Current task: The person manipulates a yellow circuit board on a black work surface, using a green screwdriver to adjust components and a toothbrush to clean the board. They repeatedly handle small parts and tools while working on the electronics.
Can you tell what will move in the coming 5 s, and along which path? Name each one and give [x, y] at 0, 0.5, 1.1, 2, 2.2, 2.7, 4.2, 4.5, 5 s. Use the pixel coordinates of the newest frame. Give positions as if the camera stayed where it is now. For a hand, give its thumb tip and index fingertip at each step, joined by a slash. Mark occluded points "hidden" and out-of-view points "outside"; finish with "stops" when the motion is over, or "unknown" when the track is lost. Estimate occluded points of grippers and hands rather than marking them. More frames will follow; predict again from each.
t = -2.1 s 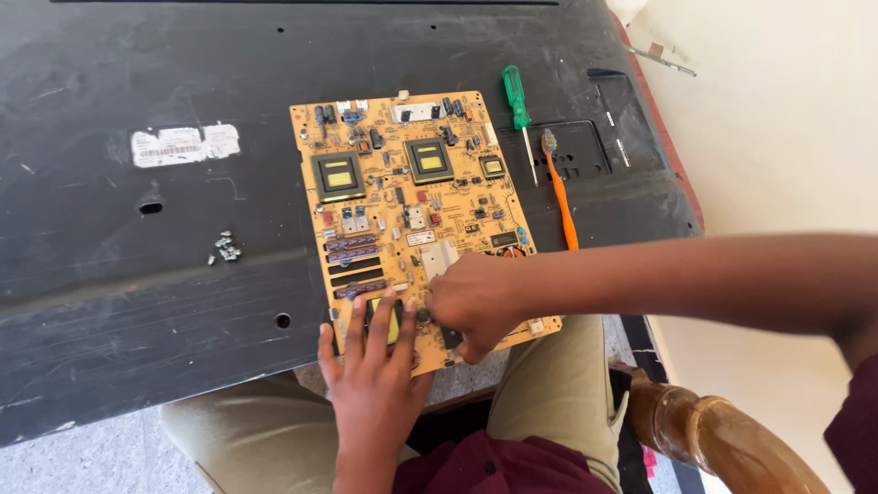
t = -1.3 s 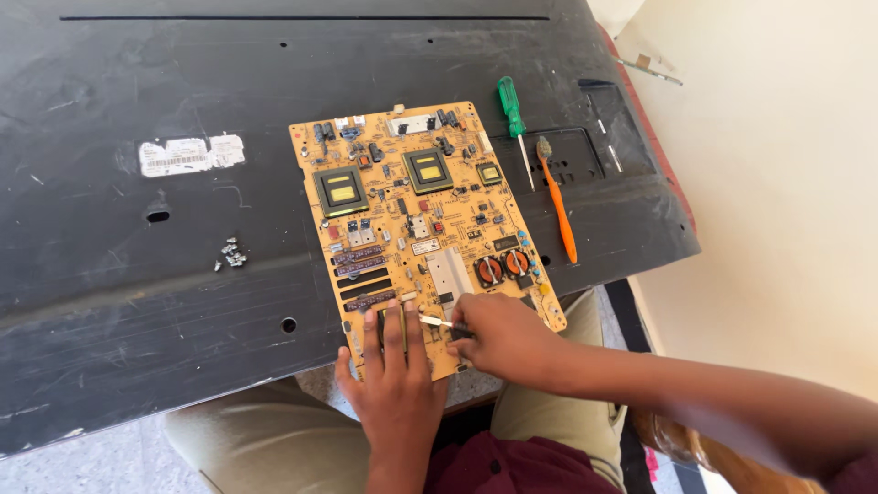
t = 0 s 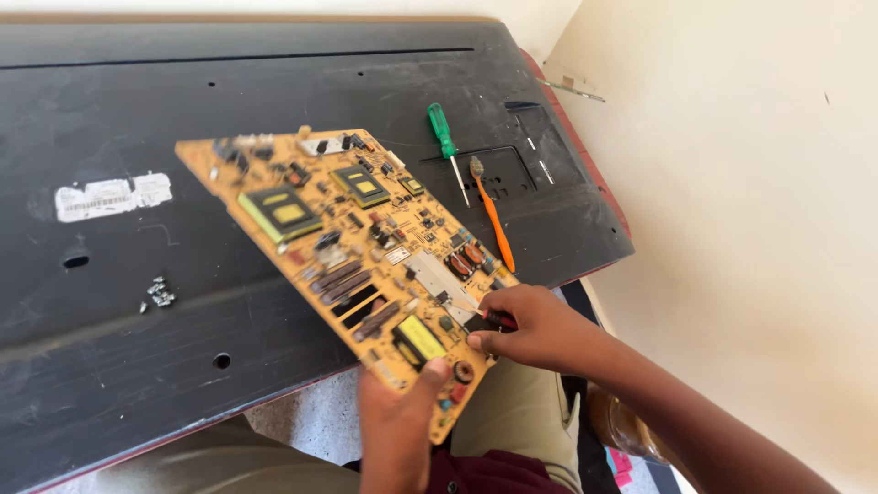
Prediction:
yellow circuit board: [368, 254] [367, 254] [357, 253] [310, 276] [308, 282] [307, 280] [305, 288] stops
red and black metal pry tool: [499, 318] [512, 306] [509, 287] [500, 323] [493, 324] [489, 323] [439, 316] stops
left hand: [441, 365]/[418, 329] [451, 355]/[441, 331] [453, 359]/[442, 338] [292, 376]/[291, 366] [302, 379]/[275, 392] [388, 369]/[366, 353] [349, 336]/[356, 306] [347, 328]/[346, 302] [352, 308]/[339, 299]
right hand: [475, 343]/[493, 333] [489, 320]/[500, 314] [483, 308]/[502, 310] [468, 327]/[493, 309] [478, 317]/[474, 337] [478, 324]/[476, 336] [436, 328]/[424, 300] stops

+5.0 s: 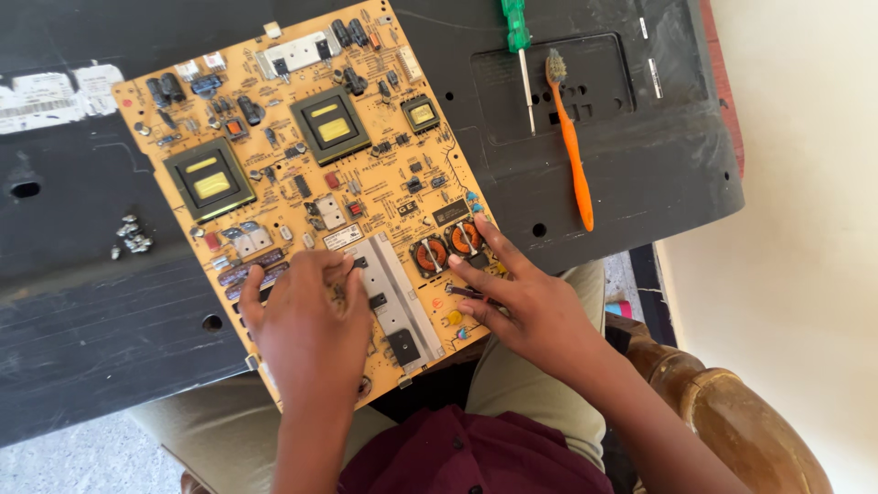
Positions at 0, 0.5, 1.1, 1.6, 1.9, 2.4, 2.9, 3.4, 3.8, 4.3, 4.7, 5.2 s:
orange toothbrush: [569, 137] [569, 137] [569, 137] [569, 137] [569, 137] [569, 137] [569, 137] [569, 137] [569, 137] [569, 137] [569, 137] [593, 155]
red and black metal pry tool: [472, 294] [488, 305] [501, 300] [499, 306] [511, 314] [506, 319] [501, 325] [507, 335] [523, 345] [554, 360] [564, 268] [623, 337]
left hand: [354, 274]/[336, 264] [353, 281]/[298, 232] [331, 282]/[323, 232] [328, 274]/[331, 229] [318, 265]/[324, 222] [309, 256]/[305, 217] [318, 242]/[323, 211] [320, 246]/[325, 226] [323, 234]/[324, 220] [40, 280]/[18, 250] [84, 286]/[58, 250] [73, 244]/[61, 269]
right hand: [462, 310]/[452, 266] [461, 313]/[452, 265] [462, 319]/[450, 267] [462, 317]/[450, 266] [465, 318]/[453, 270] [462, 320]/[449, 269] [460, 323]/[446, 269] [461, 322]/[448, 270] [462, 324]/[447, 270] [507, 290]/[489, 238] [522, 224]/[516, 183] [593, 196]/[605, 193]

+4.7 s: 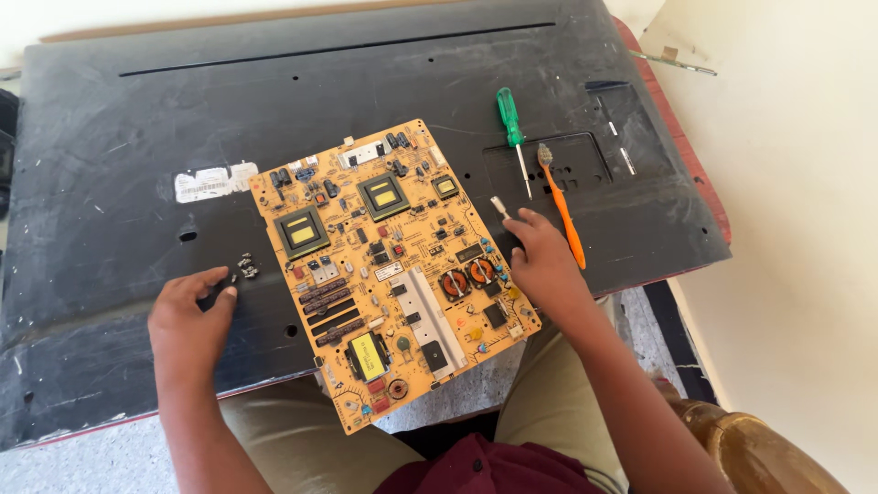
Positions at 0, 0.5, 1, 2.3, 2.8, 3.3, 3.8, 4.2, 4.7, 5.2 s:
green-handled screwdriver: [514, 136] [514, 136] [514, 136] [595, 125] [595, 227] [525, 210] [577, 214] [583, 221] [583, 227] [603, 224]
orange toothbrush: [561, 203] [565, 197] [568, 200] [573, 184] stops
red and black metal pry tool: [510, 222] [543, 251] [543, 251] [543, 251] [543, 251] [525, 226] [517, 222] stops
left hand: [231, 292]/[221, 269] [230, 265]/[220, 282] [321, 324]/[313, 308] [429, 372]/[432, 346] [422, 368]/[435, 337] [441, 356]/[435, 344] [437, 360]/[409, 314] [438, 356]/[411, 309] [439, 353]/[420, 312] [443, 352]/[415, 316]
right hand: [521, 250]/[512, 221] [576, 230]/[587, 230] [560, 227]/[584, 223] [557, 161]/[561, 161] [575, 256]/[564, 252] [540, 225]/[546, 221] [573, 226]/[582, 222] [583, 234]/[589, 227] [582, 241]/[589, 239] [591, 247]/[574, 237]

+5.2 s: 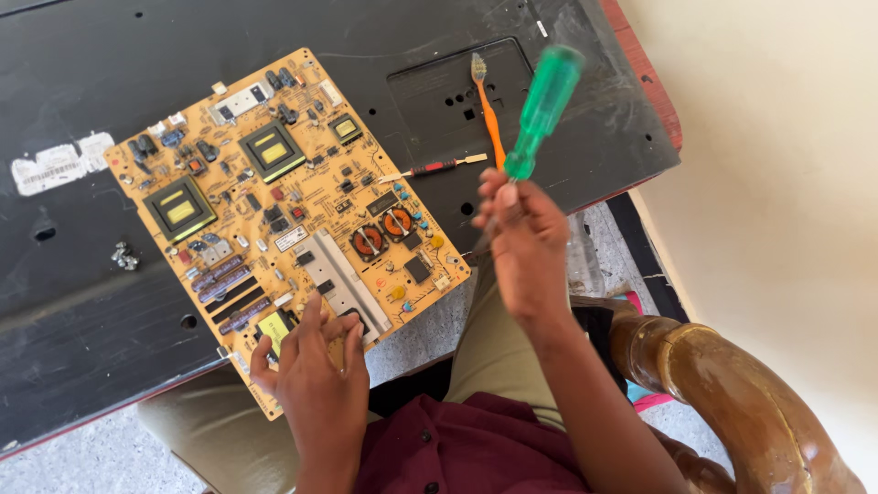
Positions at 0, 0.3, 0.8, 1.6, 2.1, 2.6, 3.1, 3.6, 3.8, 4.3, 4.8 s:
green-handled screwdriver: [520, 162] [403, 267] [405, 273] [472, 199] [486, 204] [464, 130] stops
small silver screw: hidden hidden hidden hidden [137, 267] [244, 287] [349, 339] [334, 293] [334, 290] [314, 285] [326, 289]
left hand: [357, 330]/[316, 296] [349, 334]/[299, 301] [341, 338]/[283, 302] [139, 311]/[122, 304] [133, 272]/[126, 281] [226, 297]/[236, 295] [337, 342]/[326, 321] [329, 303]/[317, 289] [323, 299]/[316, 290] [295, 290]/[288, 281] [288, 290]/[283, 281]
right hand: [502, 192]/[485, 182] [378, 296]/[374, 285] [371, 303]/[367, 293] [446, 241]/[448, 234] [477, 236]/[477, 234] [475, 173]/[481, 154] [355, 345]/[345, 333] [337, 294]/[331, 285] [347, 293]/[329, 282] [341, 295]/[325, 284] [343, 296]/[322, 286]

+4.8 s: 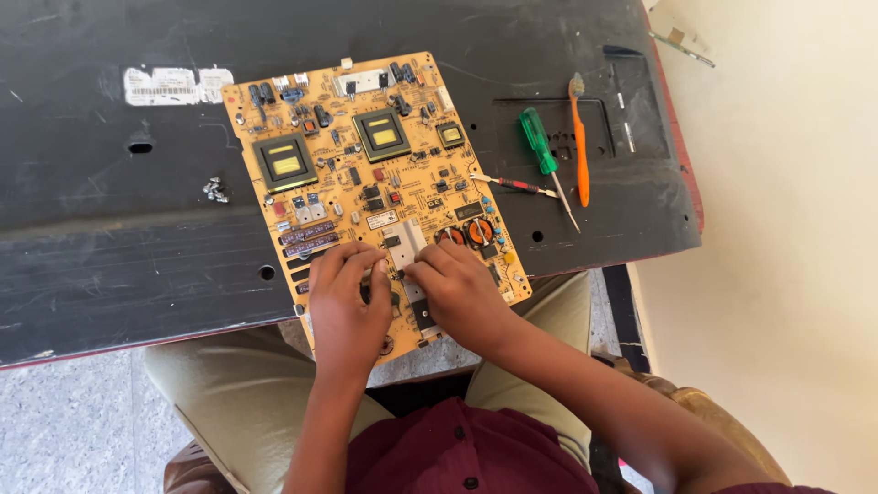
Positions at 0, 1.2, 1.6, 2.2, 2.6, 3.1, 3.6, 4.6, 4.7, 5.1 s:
small silver screw: hidden [227, 198] [412, 314] [437, 256] [406, 232] [398, 233] [406, 240] [406, 226] [404, 226] [404, 236]
left hand: [380, 265]/[379, 255] [233, 202]/[221, 210] [408, 317]/[407, 323] [394, 294]/[387, 279] [396, 264]/[358, 205] [392, 261]/[352, 204] [371, 271]/[307, 214] [405, 254]/[402, 216] stops
right hand: [425, 285]/[411, 270] [485, 279]/[485, 256] [421, 332]/[421, 309] [445, 262]/[439, 246] [414, 239]/[405, 212] [415, 244]/[400, 230] [418, 248]/[405, 214] [424, 255]/[415, 215] [426, 256]/[414, 223] [428, 253]/[413, 237]

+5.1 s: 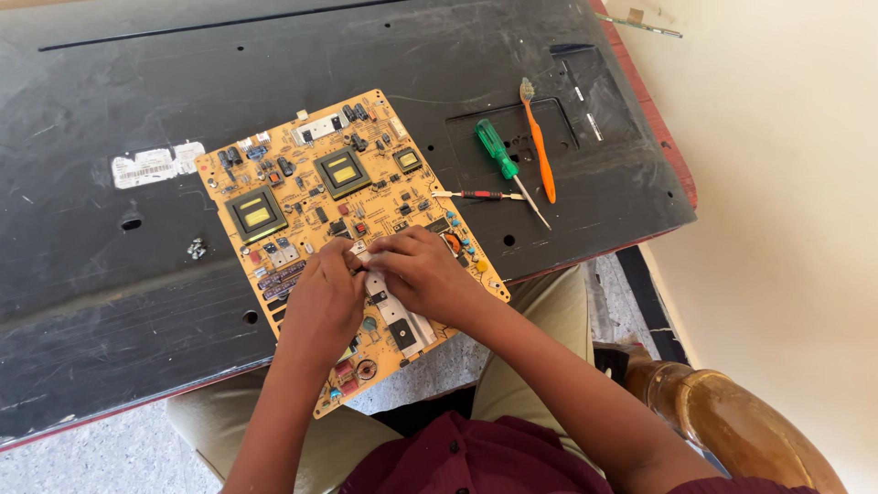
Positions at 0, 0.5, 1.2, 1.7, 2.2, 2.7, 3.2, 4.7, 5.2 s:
small silver screw: hidden hidden hidden hidden [197, 258] [220, 270] [266, 237] [266, 250] [270, 250]
left hand: [366, 277]/[349, 247] [366, 271]/[361, 256] [363, 279]/[347, 262] [249, 277]/[241, 267] [191, 262]/[184, 264] [217, 269]/[210, 272] [240, 274]/[252, 236] [254, 273]/[261, 247] [254, 271]/[259, 247]
right hand: [388, 275]/[369, 263] [385, 282]/[368, 265] [385, 279]/[372, 269] [382, 282]/[369, 255] [390, 267]/[380, 241] [390, 254]/[382, 238] [307, 233]/[273, 232] [294, 260]/[283, 249] [285, 259]/[283, 256]

